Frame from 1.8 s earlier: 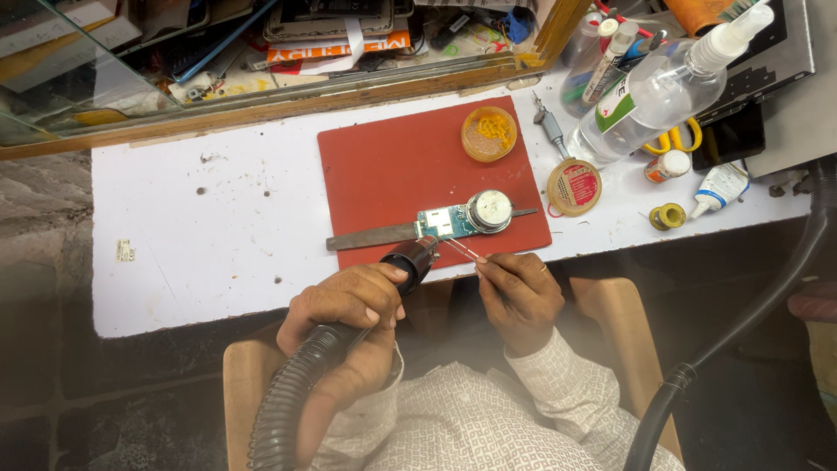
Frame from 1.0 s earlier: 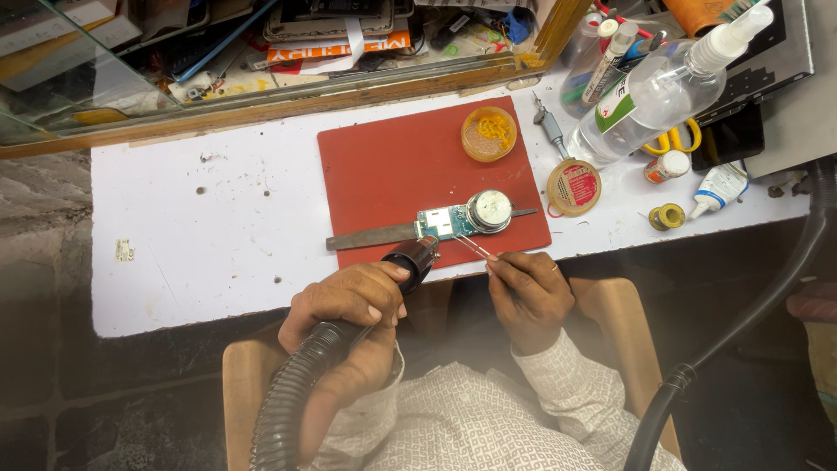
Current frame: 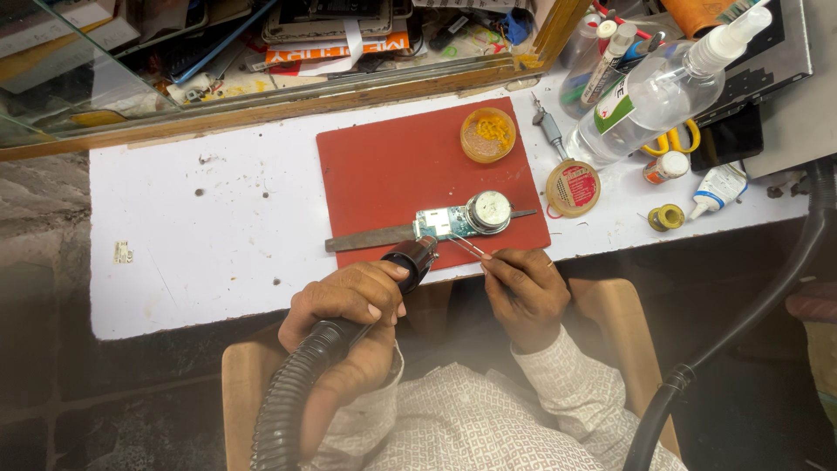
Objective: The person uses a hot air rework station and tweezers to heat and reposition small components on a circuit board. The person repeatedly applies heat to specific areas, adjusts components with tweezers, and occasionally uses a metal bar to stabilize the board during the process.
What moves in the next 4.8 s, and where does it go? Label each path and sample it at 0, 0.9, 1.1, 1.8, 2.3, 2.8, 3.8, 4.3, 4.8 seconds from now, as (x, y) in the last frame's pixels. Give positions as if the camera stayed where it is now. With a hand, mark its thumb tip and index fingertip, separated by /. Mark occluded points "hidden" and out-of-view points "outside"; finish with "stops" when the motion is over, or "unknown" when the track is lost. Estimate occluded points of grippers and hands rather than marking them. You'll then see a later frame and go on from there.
metal tweezers: (477, 253) (500, 281) (479, 261) (475, 250) stops
right hand: (486, 264)/(489, 257) (506, 301)/(512, 279) (493, 277)/(494, 258) (490, 262)/(487, 248) (494, 265)/(485, 252) (493, 263)/(487, 251) (487, 263)/(487, 246) stops

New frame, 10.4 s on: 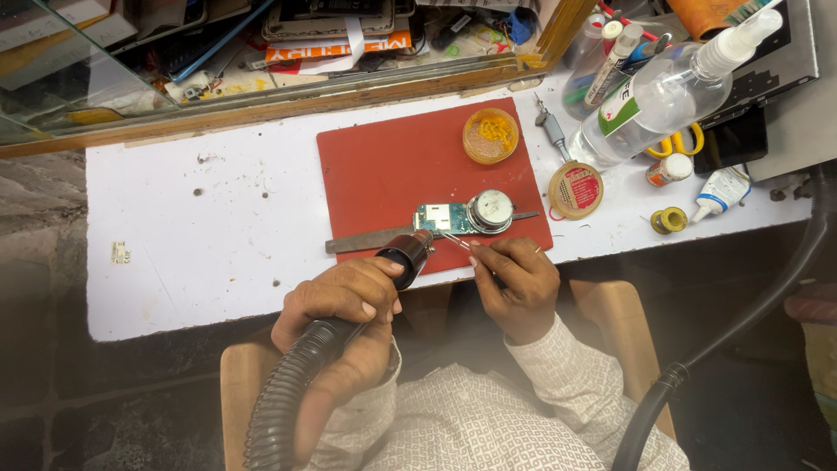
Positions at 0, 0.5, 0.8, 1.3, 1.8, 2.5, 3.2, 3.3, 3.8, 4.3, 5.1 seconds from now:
black hot air gun with ribbed hose: (324, 339) (325, 337) (325, 338) (324, 332) (323, 328) (324, 323) (326, 323) (327, 322) (332, 319) (328, 322) (321, 317)
metal tweezers: (464, 245) (474, 237) (470, 229) (468, 211) (465, 206) stops
left hand: (293, 420)/(361, 307) (292, 416)/(360, 309) (291, 414)/(361, 306) (290, 423)/(358, 302) (289, 425)/(357, 301) (280, 433)/(359, 296) (284, 429)/(361, 297) (283, 429)/(362, 297) (293, 426)/(367, 296) (285, 429)/(362, 297) (283, 431)/(356, 292)
right hand: (477, 256)/(476, 244) (485, 248)/(485, 234) (486, 238)/(484, 223) (487, 215)/(480, 202) (485, 204)/(477, 195) (482, 197)/(477, 193) stops

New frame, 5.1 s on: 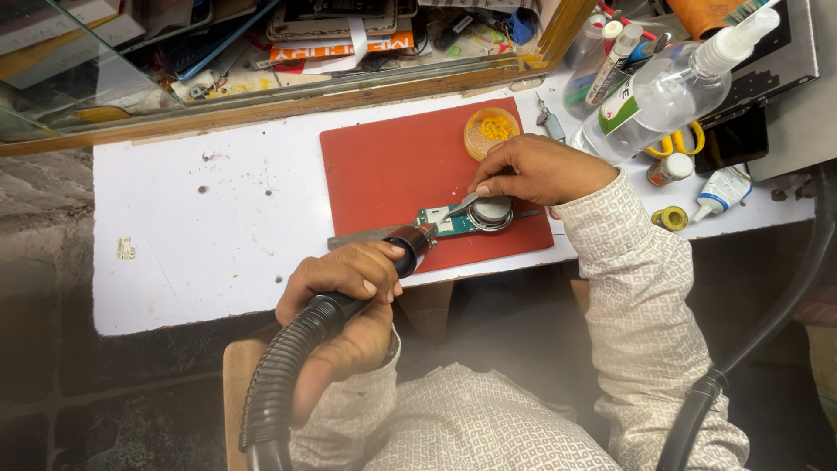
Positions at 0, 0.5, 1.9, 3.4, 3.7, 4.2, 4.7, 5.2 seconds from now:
black hot air gun with ribbed hose: (326, 311) (330, 317) (333, 310) (344, 311) (338, 314) (330, 308) (342, 313) (348, 308)
left hand: (289, 422)/(360, 288) (291, 421)/(364, 293) (302, 407)/(369, 288) (303, 419)/(378, 289) (303, 412)/(374, 290) (297, 415)/(365, 283) (311, 410)/(378, 291) (318, 405)/(383, 286)

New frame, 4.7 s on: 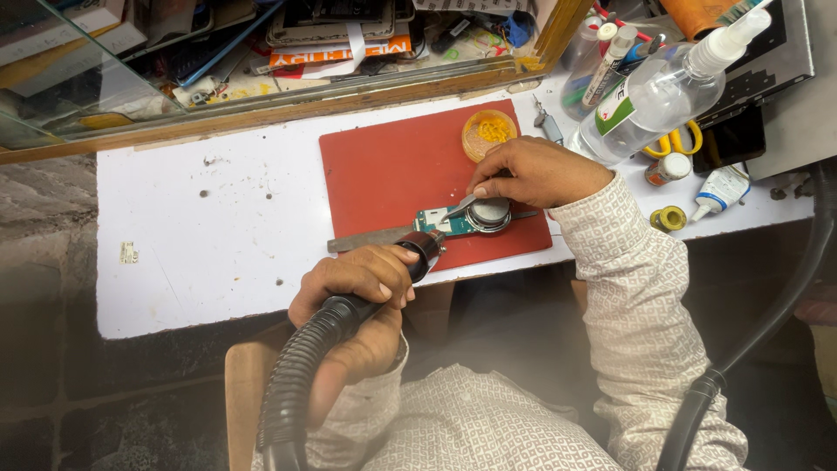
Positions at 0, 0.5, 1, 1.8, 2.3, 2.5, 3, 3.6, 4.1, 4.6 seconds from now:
black hot air gun with ribbed hose: (340, 313) (346, 308) (330, 310) (336, 315) (350, 317) (347, 315) (324, 316) (320, 317) (322, 319) (322, 329)
metal tweezers: (466, 201) (465, 201) (466, 202) (467, 205) (529, 254) (633, 278) outside outside outside (562, 141)
left hand: (309, 408)/(376, 291) (316, 404)/(381, 286) (304, 402)/(368, 286) (303, 411)/(370, 292) (347, 360)/(387, 284) (321, 370)/(383, 284) (288, 388)/(354, 289) (292, 378)/(350, 289) (288, 395)/(353, 291) (284, 424)/(358, 298)
right hand: (480, 196)/(475, 192) (481, 196)/(475, 193) (482, 197)/(475, 192) (482, 202)/(474, 194) (550, 277)/(540, 254) (555, 375)/(546, 346) outside outside outside (574, 154)/(574, 135)

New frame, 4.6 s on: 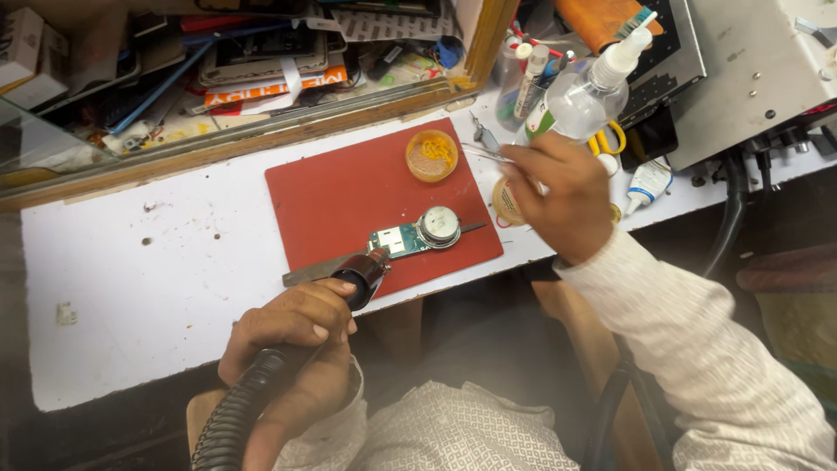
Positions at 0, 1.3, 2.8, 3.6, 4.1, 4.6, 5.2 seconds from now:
black hot air gun with ribbed hose: (273, 366) (239, 443) (242, 424) (281, 370) (273, 364) stops
metal tweezers: (494, 156) (419, 254) (413, 250) (427, 245) (423, 234) (420, 228) (415, 222)
left hand: (239, 470)/(310, 329) (304, 418)/(283, 398) (292, 402)/(285, 380) (248, 451)/(321, 335) (242, 462)/(315, 330) stops
right hand: (507, 167)/(504, 149) (438, 260)/(429, 249) (428, 257)/(420, 247) (443, 248)/(437, 234) (441, 236)/(432, 223) (444, 230)/(424, 219) (441, 215)/(419, 214)

